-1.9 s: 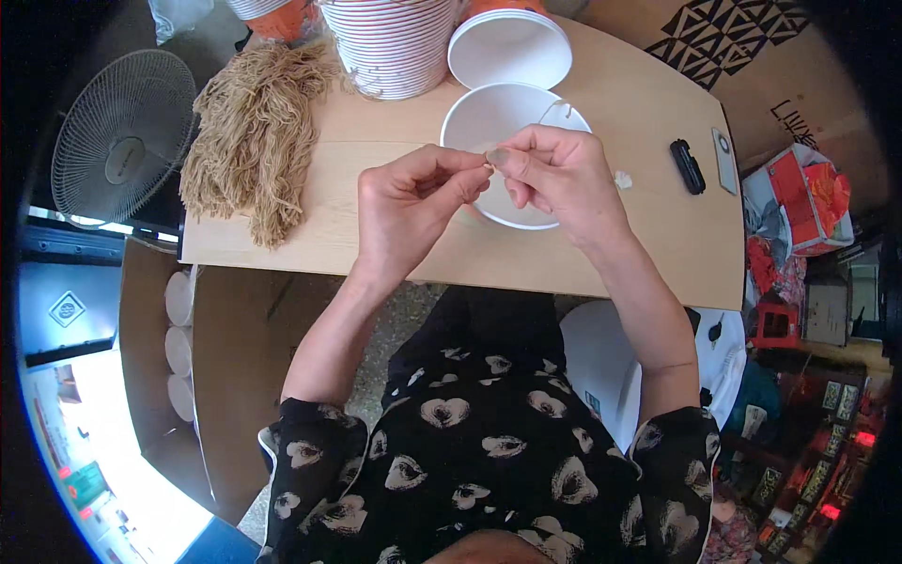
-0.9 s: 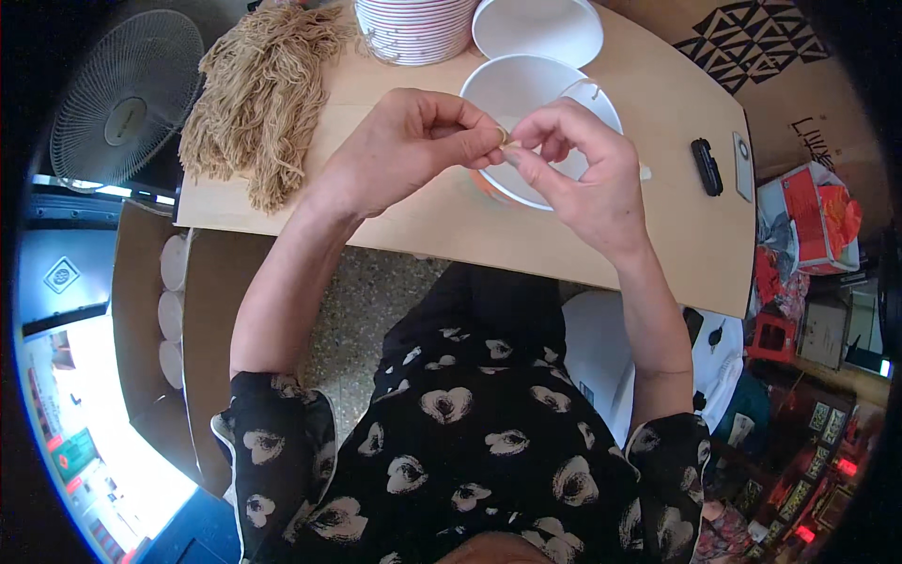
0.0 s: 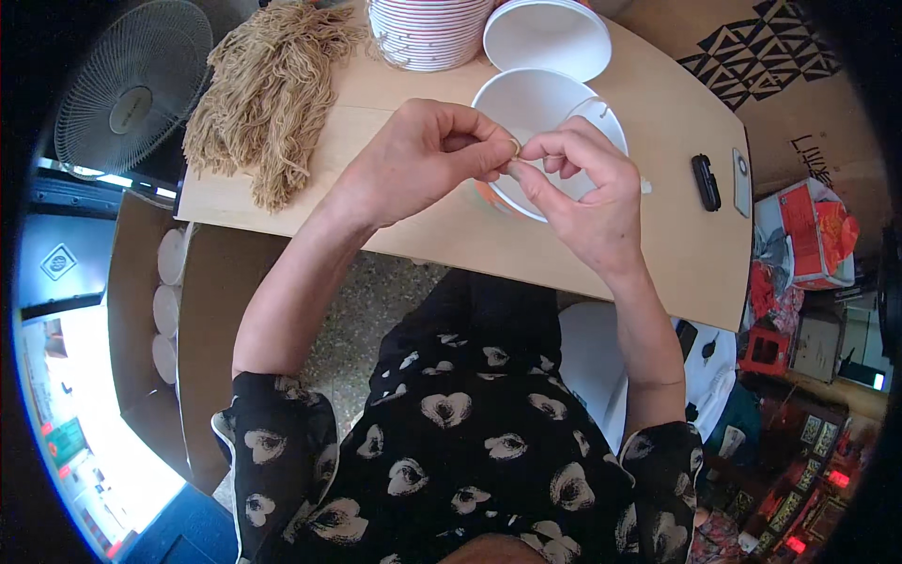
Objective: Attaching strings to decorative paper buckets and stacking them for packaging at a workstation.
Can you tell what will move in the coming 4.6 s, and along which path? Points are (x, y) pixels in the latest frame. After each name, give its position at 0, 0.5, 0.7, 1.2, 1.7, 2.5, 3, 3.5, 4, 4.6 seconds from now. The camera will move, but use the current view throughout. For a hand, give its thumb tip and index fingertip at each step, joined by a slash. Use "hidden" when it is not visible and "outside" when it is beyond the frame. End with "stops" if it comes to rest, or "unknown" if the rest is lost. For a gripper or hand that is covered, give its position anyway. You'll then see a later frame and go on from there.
white and orange paper bucket: (548, 141) (548, 141) (548, 141) (548, 141) (548, 141) (548, 141) (548, 141) (558, 165) stops
short tan twine string: (516, 148) (521, 152) (523, 147) (530, 142) (523, 144) (516, 165) (513, 171) (521, 171) (521, 167) (518, 162)
left hand: (508, 153)/(508, 152) (513, 150)/(512, 151) (512, 153)/(512, 152) (508, 157)/(510, 150) (509, 150)/(514, 150) (507, 164)/(512, 154) (503, 173)/(503, 162) (507, 175)/(501, 170) (506, 175)/(502, 168) (509, 165)/(510, 155)
right hand: (521, 169)/(530, 157) (529, 161)/(523, 157) (533, 156)/(523, 157) (545, 153)/(524, 158) (545, 143)/(534, 134) (530, 163)/(519, 149) (526, 170)/(522, 167) (530, 171)/(527, 173) (532, 169)/(524, 160) (527, 182)/(522, 162)

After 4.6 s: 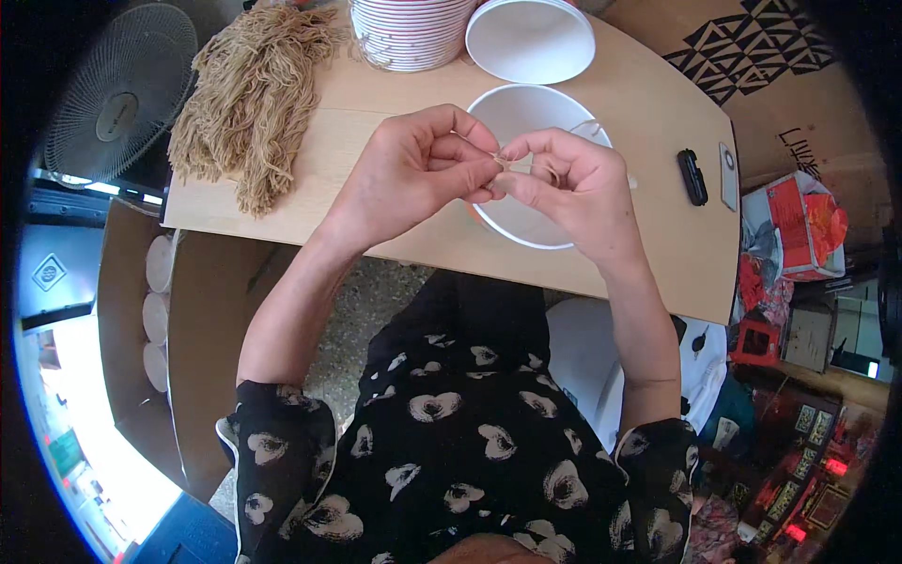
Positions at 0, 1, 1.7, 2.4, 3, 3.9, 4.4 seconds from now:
short tan twine string: (500, 161) (528, 172) (532, 161) (524, 174) (524, 172) (524, 164) (498, 158)
right hand: (510, 181)/(505, 160) (540, 149)/(542, 147) (572, 149)/(563, 140) (541, 182)/(540, 184) (545, 162)/(539, 155) (545, 146)/(536, 152) (507, 147)/(502, 161)

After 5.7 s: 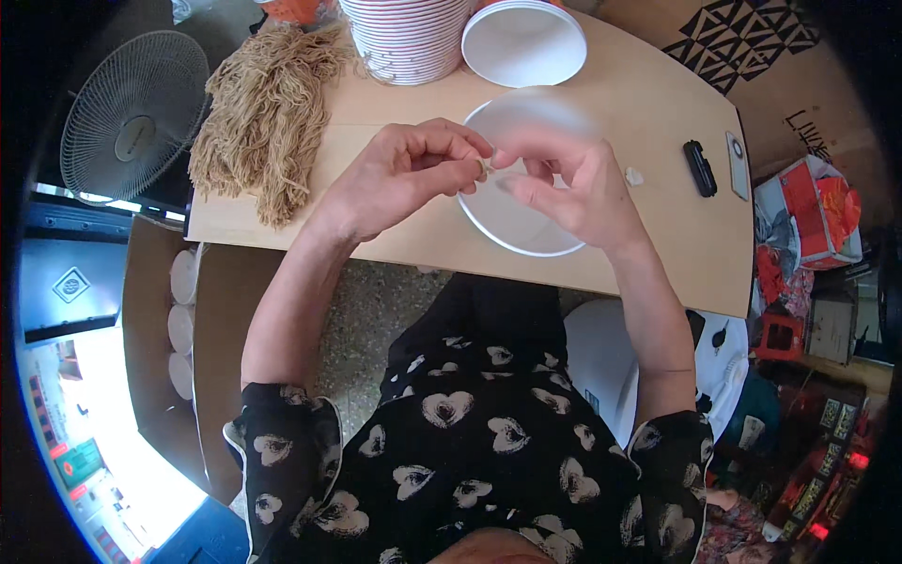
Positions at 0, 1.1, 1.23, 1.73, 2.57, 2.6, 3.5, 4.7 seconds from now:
short tan twine string: (486, 166) (487, 167) (492, 167) (490, 164) (495, 155) (496, 155) (509, 177) (500, 163)
left hand: (478, 172)/(481, 179) (478, 176)/(484, 169) (478, 174)/(485, 170) (476, 176)/(485, 169) (484, 168)/(487, 160) (484, 168)/(487, 161) (489, 169)/(492, 176) (484, 183)/(490, 173)
right hand: (513, 173)/(507, 167) (502, 174)/(497, 165) (502, 175)/(498, 164) (508, 174)/(503, 163) (545, 130)/(521, 137) (532, 139)/(511, 141) (528, 170)/(521, 165) (516, 141)/(503, 134)

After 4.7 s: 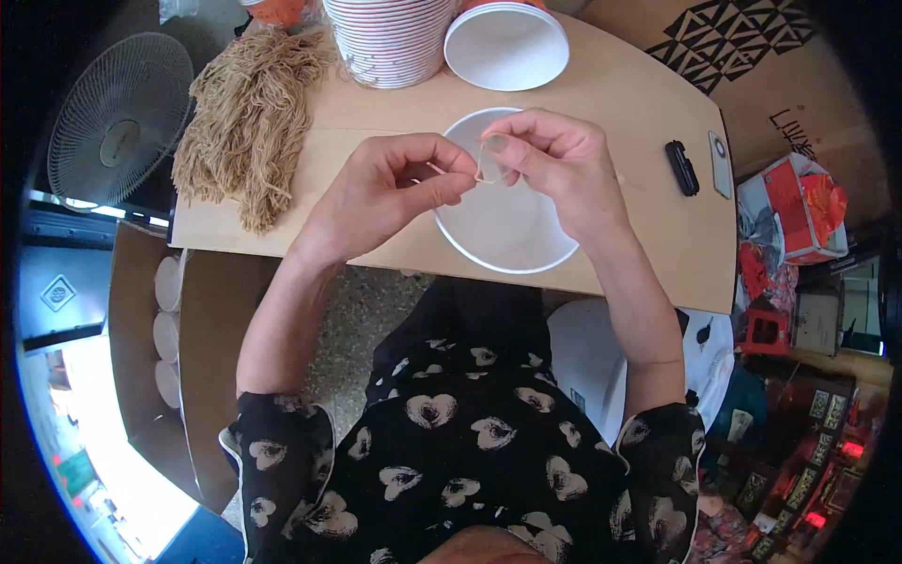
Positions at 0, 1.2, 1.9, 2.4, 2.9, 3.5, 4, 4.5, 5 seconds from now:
short tan twine string: (482, 166) (472, 153) (465, 158) (468, 161) (471, 164) (475, 161) (473, 169) (478, 169) (485, 166)
left hand: (466, 186)/(472, 177) (448, 161)/(452, 154) (456, 159)/(459, 165) (458, 156)/(465, 157) (461, 165)/(465, 159) (460, 167)/(468, 158) (459, 158)/(466, 157) unknown
right hand: (498, 144)/(485, 137) (498, 141)/(478, 133) (502, 173)/(493, 158) (482, 182)/(478, 160) (483, 171)/(480, 166) (493, 163)/(487, 160) (484, 171)/(481, 164) (488, 167)/(483, 162) (493, 159)/(486, 160)

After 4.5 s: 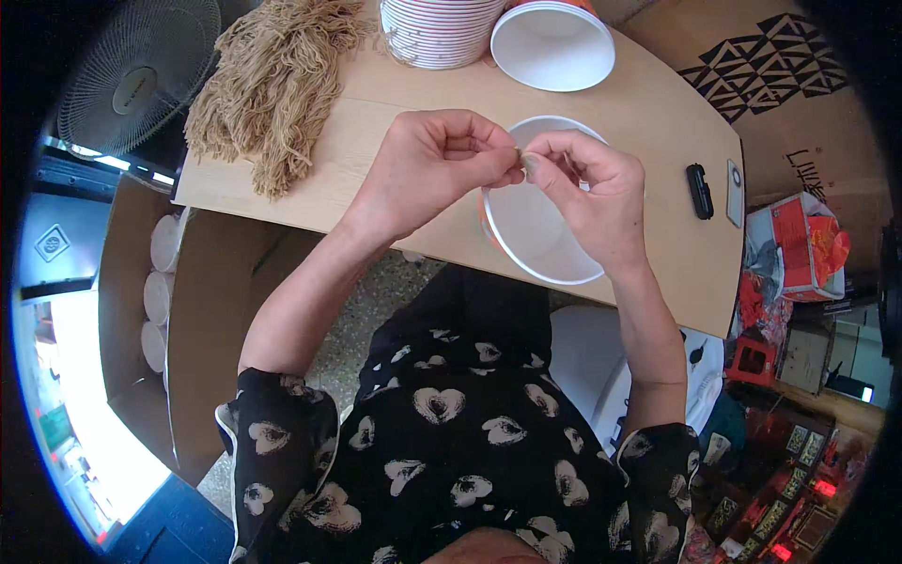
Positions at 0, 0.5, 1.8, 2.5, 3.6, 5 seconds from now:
right hand: (532, 162)/(527, 156) (537, 155)/(529, 155) (539, 173)/(533, 170) (548, 169)/(536, 170) (535, 175)/(529, 174) (538, 171)/(524, 163)

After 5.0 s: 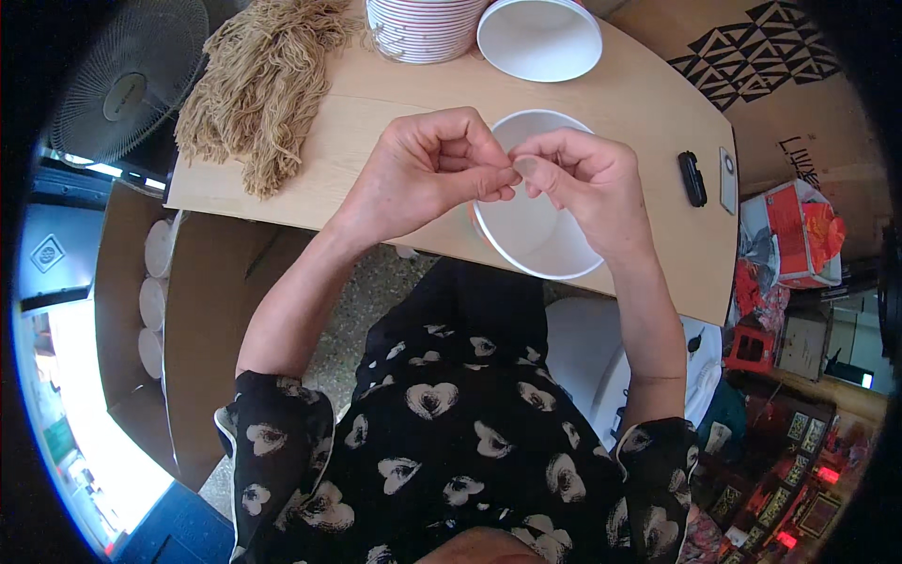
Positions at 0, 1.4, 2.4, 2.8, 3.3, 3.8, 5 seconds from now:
short tan twine string: (513, 164) (518, 167) (519, 168) (523, 166) (518, 173) (522, 177) (556, 158)
left hand: (502, 176)/(497, 169) (506, 176)/(501, 169) (511, 178)/(509, 150) (506, 176)/(508, 144) (506, 184)/(513, 146) (504, 184)/(509, 149) (527, 174)/(534, 156)
right hand: (526, 158)/(512, 151) (532, 166)/(523, 161) (530, 158)/(519, 156) (542, 150)/(535, 157) (521, 160)/(531, 192) (540, 160)/(551, 190) (597, 143)/(569, 134)

